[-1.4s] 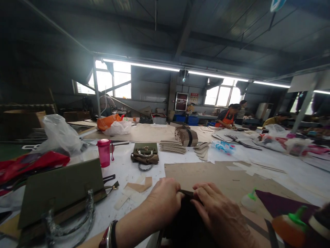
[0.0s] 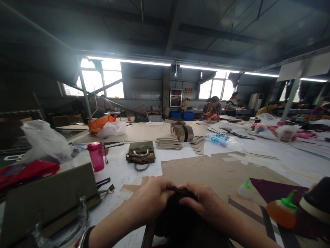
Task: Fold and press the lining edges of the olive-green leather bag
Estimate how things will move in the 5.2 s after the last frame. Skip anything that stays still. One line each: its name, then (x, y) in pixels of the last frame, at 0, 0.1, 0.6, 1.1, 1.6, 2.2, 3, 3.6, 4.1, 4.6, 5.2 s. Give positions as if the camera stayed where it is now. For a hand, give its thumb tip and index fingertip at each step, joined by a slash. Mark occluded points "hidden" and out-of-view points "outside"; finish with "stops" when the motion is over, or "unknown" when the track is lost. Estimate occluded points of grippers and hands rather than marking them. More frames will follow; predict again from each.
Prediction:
olive-green leather bag: (178, 222) (174, 222) (168, 217) (169, 213) (169, 207) (162, 200) (165, 202) (164, 203) (169, 203) (168, 207) (163, 216)
left hand: (172, 193)/(179, 200) (168, 194)/(174, 200) (160, 192)/(166, 199) (164, 190)/(168, 197) (165, 188)/(165, 195) (153, 186)/(155, 192) (149, 183)/(146, 189) (149, 183)/(146, 190) unknown
right hand: (182, 200)/(176, 195) (179, 200)/(175, 199) (172, 195)/(175, 202) (174, 198)/(170, 194) (175, 192)/(174, 199) (171, 185)/(175, 193) (171, 192)/(167, 189) (169, 186)/(172, 193) (164, 193)/(165, 193) (164, 196)/(165, 191) (166, 187)/(166, 191)

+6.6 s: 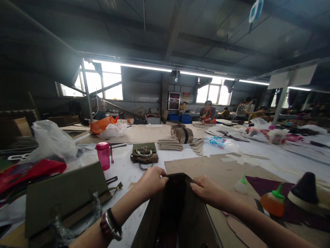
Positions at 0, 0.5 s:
olive-green leather bag: (174, 214) (189, 207)
left hand: (167, 178)/(168, 182) (183, 178)/(188, 175)

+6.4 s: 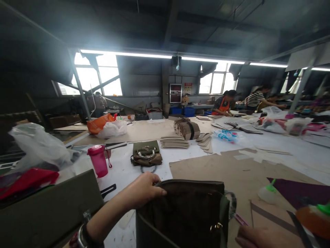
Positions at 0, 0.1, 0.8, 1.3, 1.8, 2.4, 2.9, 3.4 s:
olive-green leather bag: (181, 215) (183, 217) (178, 237) outside outside outside hidden hidden
left hand: (165, 194)/(163, 195) (165, 196)/(164, 196) (147, 188)/(150, 204) (100, 213)/(126, 212) outside unknown

